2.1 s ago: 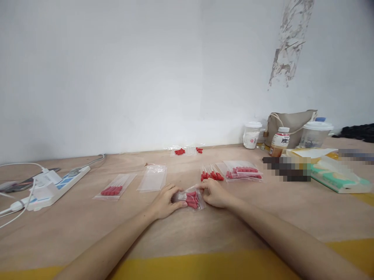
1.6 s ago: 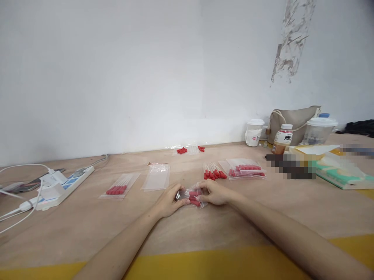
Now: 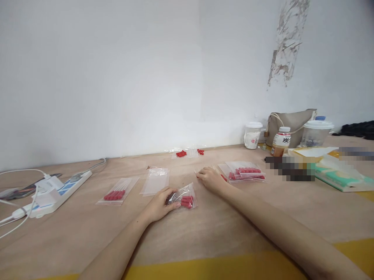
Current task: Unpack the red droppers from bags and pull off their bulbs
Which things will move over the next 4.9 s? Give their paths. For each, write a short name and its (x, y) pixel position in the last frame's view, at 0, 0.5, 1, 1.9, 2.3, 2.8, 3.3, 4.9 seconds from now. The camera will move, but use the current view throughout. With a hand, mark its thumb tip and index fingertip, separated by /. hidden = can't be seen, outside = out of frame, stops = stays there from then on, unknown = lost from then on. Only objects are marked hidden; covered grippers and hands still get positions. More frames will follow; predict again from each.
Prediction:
clear zip bag: (182, 198) (182, 198) (186, 199) (187, 200) (187, 202) (189, 205) (187, 209) (158, 189)
bunch of red-bulb droppers: (185, 201) (185, 203) (188, 203) (192, 196) (193, 199) (205, 191) (211, 166) (201, 178)
left hand: (181, 204)/(181, 193) (181, 204)/(181, 194) (184, 204)/(184, 194) (185, 206)/(186, 190) (185, 209)/(187, 193) (183, 214)/(187, 194) (179, 203)/(178, 203) (127, 189)/(126, 192)
right hand: (199, 178)/(197, 179) (197, 184)/(200, 182) (199, 199)/(195, 199) (197, 203)/(197, 200) (196, 204)/(193, 200) (211, 192)/(207, 187) (210, 168)/(210, 165) (203, 192)/(202, 189)

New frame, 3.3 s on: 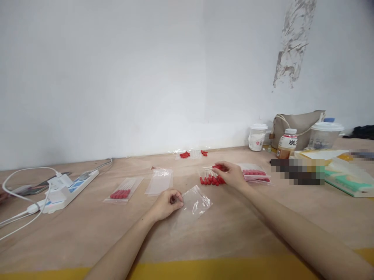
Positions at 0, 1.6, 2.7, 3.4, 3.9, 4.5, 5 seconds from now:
clear zip bag: (191, 208) (163, 189) stops
clear zip bag: (124, 190) (127, 188) (203, 200) (206, 196) (205, 197) (199, 192) (190, 202)
bunch of red-bulb droppers: (215, 167) (205, 179) hidden hidden hidden hidden hidden
left hand: (183, 203)/(182, 202) (132, 188)/(131, 191) (190, 193)/(184, 185) (197, 193)/(195, 189) (196, 194)/(198, 188) (199, 185)/(201, 183) (196, 196)/(198, 183)
right hand: (214, 169)/(214, 165) (206, 193)/(206, 190) (206, 204)/(201, 193) (204, 195)/(201, 189) (203, 208)/(201, 182) (205, 180)/(198, 176) (206, 196)/(204, 186)

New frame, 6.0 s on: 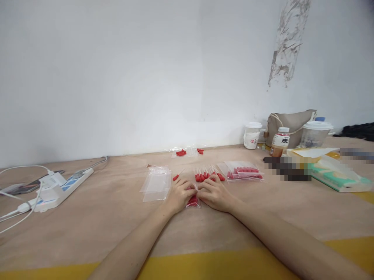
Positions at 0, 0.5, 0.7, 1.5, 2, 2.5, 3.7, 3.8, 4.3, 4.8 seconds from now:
clear zip bag: (191, 200) (189, 196) (191, 197) (187, 198) (187, 198) (188, 199) (189, 198) (189, 198) (183, 203) (182, 203)
bunch of red-bulb droppers: hidden hidden hidden hidden hidden (193, 194) (214, 180) (217, 177) (206, 177) (196, 177)
left hand: (195, 191)/(197, 194) (192, 189)/(195, 193) (190, 192)/(193, 179) (190, 204)/(190, 187) (188, 203)/(189, 189) (189, 206)/(189, 190) (186, 206)/(186, 193) (186, 206)/(186, 193) (177, 193)/(180, 191) (184, 172)/(183, 171)
right hand: (201, 194)/(199, 196) (201, 193)/(203, 197) (207, 197)/(204, 199) (196, 202)/(197, 197) (197, 199)/(195, 192) (197, 197)/(197, 196) (217, 175)/(218, 176) (222, 169)/(222, 170) (191, 173)/(187, 173) (196, 171)/(195, 173)

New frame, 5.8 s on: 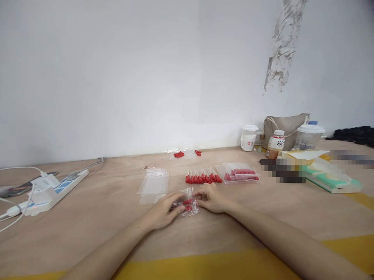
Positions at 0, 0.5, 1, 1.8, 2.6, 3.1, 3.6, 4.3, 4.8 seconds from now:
clear zip bag: (183, 203) (183, 206) (185, 207) (186, 207) (180, 210) (151, 187) (145, 190) (140, 190) (140, 191)
clear zip bag: (240, 170) (240, 170) (240, 170) (240, 170) (240, 170) (240, 170) (240, 170) (238, 171) (197, 192)
bunch of red-bulb droppers: (186, 205) (187, 205) (193, 206) (214, 190) (206, 162) hidden hidden hidden hidden
left hand: (184, 205)/(188, 194) (187, 210)/(192, 196) (188, 216)/(193, 198) (186, 217)/(193, 203) (175, 195)/(171, 198) (142, 177)/(140, 182) (143, 180)/(137, 184) (157, 184)/(154, 178) (168, 182)/(172, 177)
right hand: (195, 202)/(192, 200) (192, 216)/(191, 208) (198, 215)/(196, 207) (221, 196)/(217, 189) (206, 162)/(205, 160) (189, 176)/(187, 176) (198, 170)/(199, 169) (244, 170)/(242, 171) (206, 175)/(210, 182)

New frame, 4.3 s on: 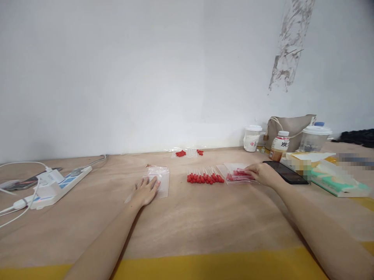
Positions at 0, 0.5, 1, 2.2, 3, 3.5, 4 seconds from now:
clear zip bag: (241, 171) (200, 191) (199, 199) (200, 194) (195, 195) (187, 188) (190, 188)
left hand: (159, 182)/(156, 177) (170, 180)/(174, 176) (191, 209)/(195, 191) (201, 198)/(204, 200) (200, 201)/(197, 204) (184, 195)/(194, 194) (183, 202)/(188, 193)
right hand: (246, 170)/(245, 171) (209, 175)/(212, 181) (208, 202)/(207, 193) (206, 196)/(205, 196) (205, 207)/(200, 202) (205, 200)/(204, 201) (201, 202)/(201, 198)

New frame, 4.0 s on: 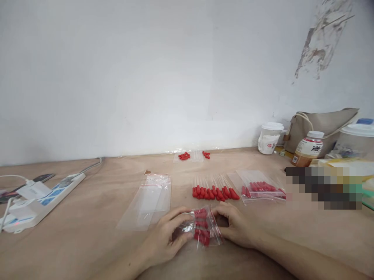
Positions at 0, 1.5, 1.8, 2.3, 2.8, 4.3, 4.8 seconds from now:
bunch of red-bulb droppers: hidden (205, 221) (212, 215) (238, 174) (222, 192) hidden hidden
bunch of red-bulb droppers: hidden hidden hidden (202, 223) (203, 223) (219, 222) (211, 221)
left hand: (189, 232)/(195, 218) (190, 223)/(194, 217) (190, 223)/(194, 217) (186, 235)/(194, 216) (188, 234)/(195, 216) (193, 245)/(203, 222) (193, 245)/(202, 217)
right hand: (211, 231)/(212, 224) (210, 227)/(204, 219) (215, 219)/(209, 212) (247, 175)/(241, 170) (225, 192)/(216, 187) (218, 227)/(217, 226) (207, 232)/(205, 219)

